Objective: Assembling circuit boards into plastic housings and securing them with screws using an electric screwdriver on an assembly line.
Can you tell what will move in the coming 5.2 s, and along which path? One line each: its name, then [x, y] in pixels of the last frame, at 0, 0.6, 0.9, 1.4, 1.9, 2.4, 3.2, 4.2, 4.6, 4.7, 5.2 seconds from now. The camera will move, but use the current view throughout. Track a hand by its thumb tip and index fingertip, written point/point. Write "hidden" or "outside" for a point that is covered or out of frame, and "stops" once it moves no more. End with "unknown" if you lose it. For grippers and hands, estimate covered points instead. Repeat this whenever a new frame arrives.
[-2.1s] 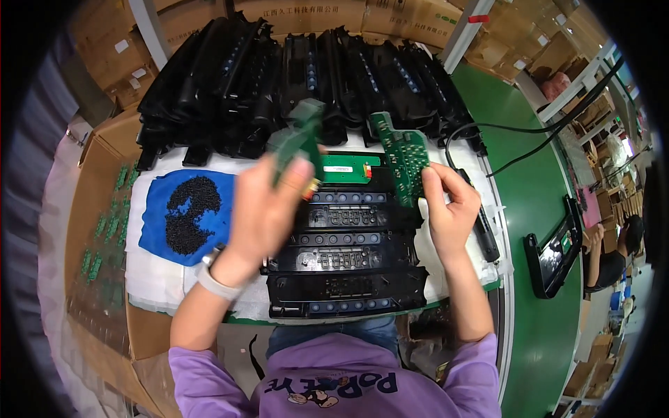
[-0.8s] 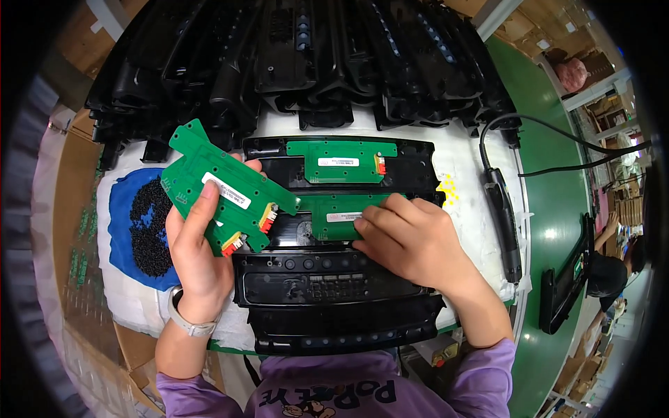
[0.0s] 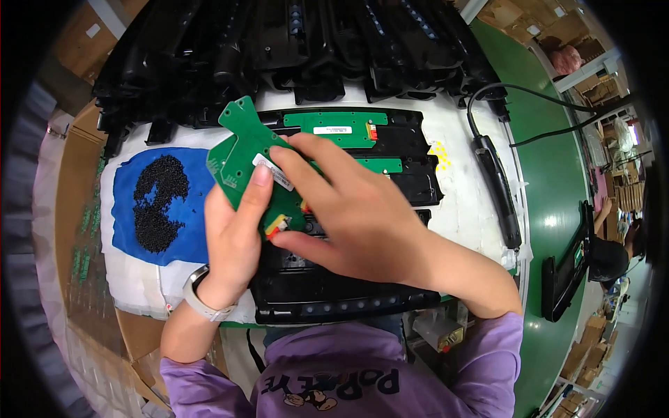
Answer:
green circuit board: [269, 162] [315, 161] [338, 151] [332, 238] stops
green circuit board: [243, 186] [289, 187] [267, 181] [231, 166] [233, 165] [237, 166] [301, 219] [347, 300] [348, 306] [349, 307] [350, 301]
left hand: [258, 163]/[277, 144] [297, 197]/[324, 173] [242, 157]/[289, 145] [202, 134]/[253, 126] [209, 135]/[258, 128] [216, 134]/[263, 131] [294, 180]/[305, 172] [344, 262]/[351, 233] [340, 266]/[357, 234] stops
right hand: [293, 228]/[284, 153] [335, 201]/[327, 160] [378, 171]/[372, 156] [364, 253]/[357, 246] [358, 252]/[352, 245] [353, 263]/[350, 249] [339, 234]/[316, 224] [380, 288]/[369, 273] [381, 295]/[369, 283] [381, 297]/[370, 285] [385, 297]/[377, 287]

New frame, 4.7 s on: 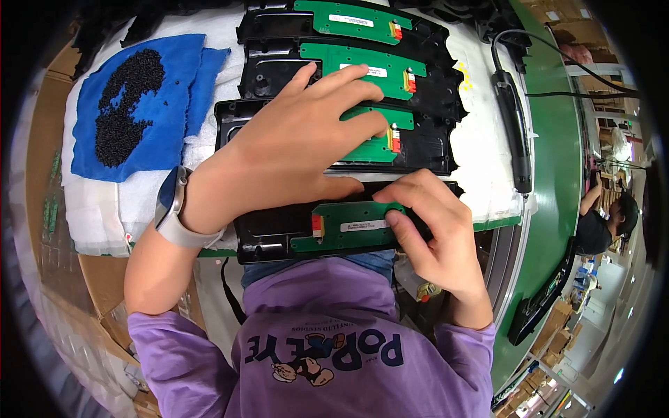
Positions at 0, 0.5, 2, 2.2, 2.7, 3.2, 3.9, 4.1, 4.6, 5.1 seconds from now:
green circuit board: [358, 226] [356, 220] [360, 212] stops
black electric screwdriver: [514, 130] [514, 130] [514, 130] [514, 130] [510, 119] [567, 110] hidden hidden hidden hidden
handful of small black screws: hidden hidden [121, 90] [127, 90] [106, 92] [226, 47] [280, 42] [281, 49] [280, 57] [280, 71]
left hand: [345, 174]/[374, 132] [344, 177]/[373, 129] [134, 92]/[121, 92] [136, 90]/[130, 90] [98, 73]/[109, 70] [239, 16]/[255, 20] [302, 40]/[315, 40] [310, 52]/[318, 47] [315, 68]/[317, 55] [327, 77]/[330, 72]
right hand: [397, 216]/[386, 197] [398, 218]/[393, 202] [367, 241]/[364, 211] [373, 246]/[372, 213] [503, 131]/[524, 118] [558, 120]/[544, 71] unknown

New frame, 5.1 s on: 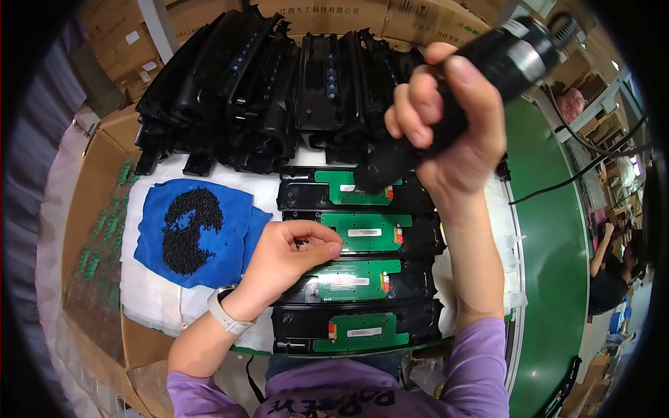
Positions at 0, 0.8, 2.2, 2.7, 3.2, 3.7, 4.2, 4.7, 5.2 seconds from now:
black electric screwdriver: [460, 104] [375, 94] [444, 135] [411, 118] [396, 121] [365, 121] [449, 133] [439, 138] [433, 139]
handful of small black screws: [306, 243] [304, 242] [303, 234] [275, 217] [293, 228] [298, 226] [304, 225] [302, 232] [303, 234]
left hand: [336, 248]/[339, 241] [323, 230]/[332, 245] [321, 232]/[325, 226] [274, 198]/[288, 191] [294, 203]/[311, 210] [299, 210]/[310, 219] [309, 218]/[319, 211] [318, 232]/[322, 220] [315, 230]/[317, 223]
right hand: [456, 61]/[421, 56] [336, 100]/[344, 109] [459, 91]/[417, 87] [365, 116]/[362, 107] [340, 134]/[344, 124] [312, 149]/[327, 144] [475, 93]/[441, 84] [453, 94]/[416, 91] [436, 89]/[411, 93]

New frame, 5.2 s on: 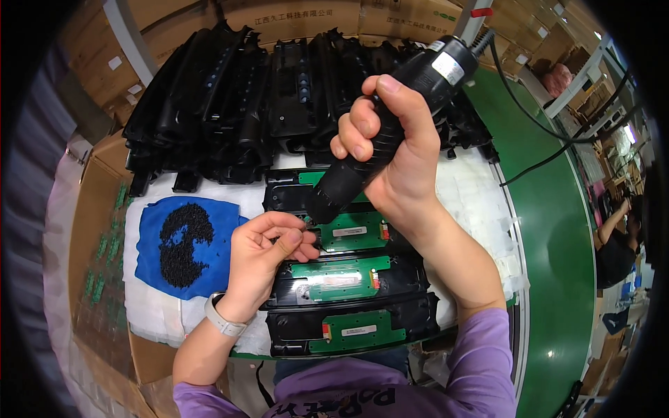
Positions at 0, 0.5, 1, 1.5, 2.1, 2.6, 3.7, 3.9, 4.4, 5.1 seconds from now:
black electric screwdriver: [395, 127] [390, 104] [379, 108] [364, 116] [415, 131] [401, 135] [387, 96] [382, 96] [430, 122] [412, 129]
handful of small black screws: [287, 236] [273, 226] [277, 232] [284, 234] [293, 236] [294, 245] [289, 238] stops
left hand: [299, 231]/[301, 224] [268, 209]/[283, 206] [274, 208]/[290, 215] [282, 223]/[289, 218] [300, 232]/[307, 224] [309, 245]/[313, 237] [297, 223]/[309, 224] [298, 222]/[310, 233] [298, 226]/[304, 220] [304, 233]/[306, 218]
right hand: [393, 77]/[369, 86] [354, 108]/[350, 104] [332, 123]/[338, 124] [317, 141]/[331, 143] [435, 89]/[402, 89] [403, 82]/[369, 87] [353, 94]/[360, 104] [346, 98]/[356, 111] [434, 86]/[394, 80] [418, 83]/[384, 81]

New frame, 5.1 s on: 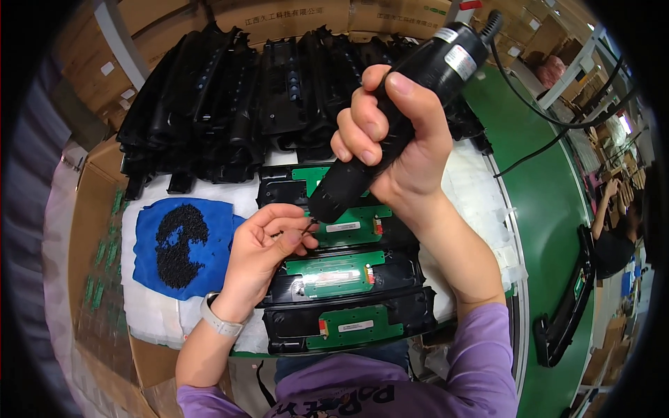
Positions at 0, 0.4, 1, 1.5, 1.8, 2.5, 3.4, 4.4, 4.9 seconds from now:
black electric screwdriver: [399, 120] [387, 98] [383, 106] [420, 107] [424, 124] [423, 97] [410, 89] [426, 129] [417, 131]
handful of small black screws: [286, 232] [272, 222] [277, 228] [283, 233] [285, 236] [282, 224] [281, 227] [294, 231] [295, 237]
left hand: [298, 228]/[300, 214] [271, 211]/[281, 205] [268, 204]/[284, 215] [286, 221]/[289, 215] [299, 231]/[306, 223] [282, 215]/[293, 208] [282, 213]/[293, 211] [299, 227]/[305, 223] [302, 234]/[303, 225]
right hand: [404, 74]/[370, 74] [352, 106]/[352, 108] [349, 130]/[355, 124] [387, 111]/[365, 102] [441, 90]/[393, 84] [404, 71]/[382, 75] [381, 85]/[384, 92] [445, 97]/[406, 79] [429, 92]/[380, 87]

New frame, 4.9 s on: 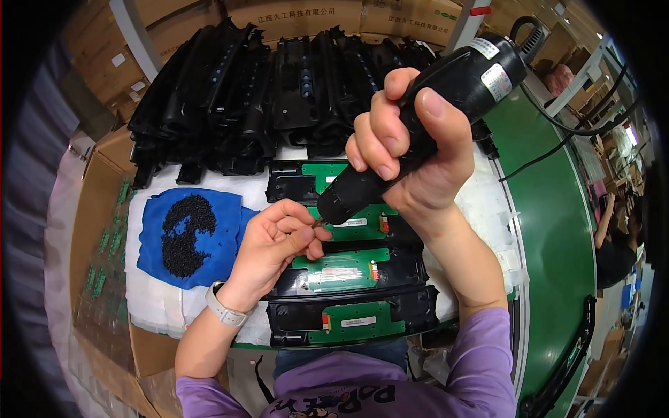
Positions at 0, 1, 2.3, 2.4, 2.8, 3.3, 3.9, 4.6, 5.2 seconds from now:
black electric screwdriver: [423, 127] [394, 85] [424, 117] [425, 119] [408, 116] [344, 77] [334, 79] [407, 102] [393, 107]
handful of small black screws: [301, 230] [292, 226] [295, 225] [296, 225] [291, 225] [269, 210] [276, 212] [286, 215] [290, 219]
left hand: [308, 227]/[310, 219] [290, 205]/[304, 212] [309, 224]/[309, 213] [311, 226]/[310, 215] [314, 230]/[315, 217] [273, 201]/[284, 198] [279, 197]/[296, 206] [292, 208]/[298, 212] [294, 209]/[300, 221]
right hand: [435, 90]/[389, 84] [363, 79]/[367, 89] [440, 84]/[392, 79] [440, 85]/[390, 82] [417, 74]/[376, 77] [311, 80]/[318, 89] [303, 84]/[314, 94] [427, 66]/[377, 58] [387, 75]/[344, 75]

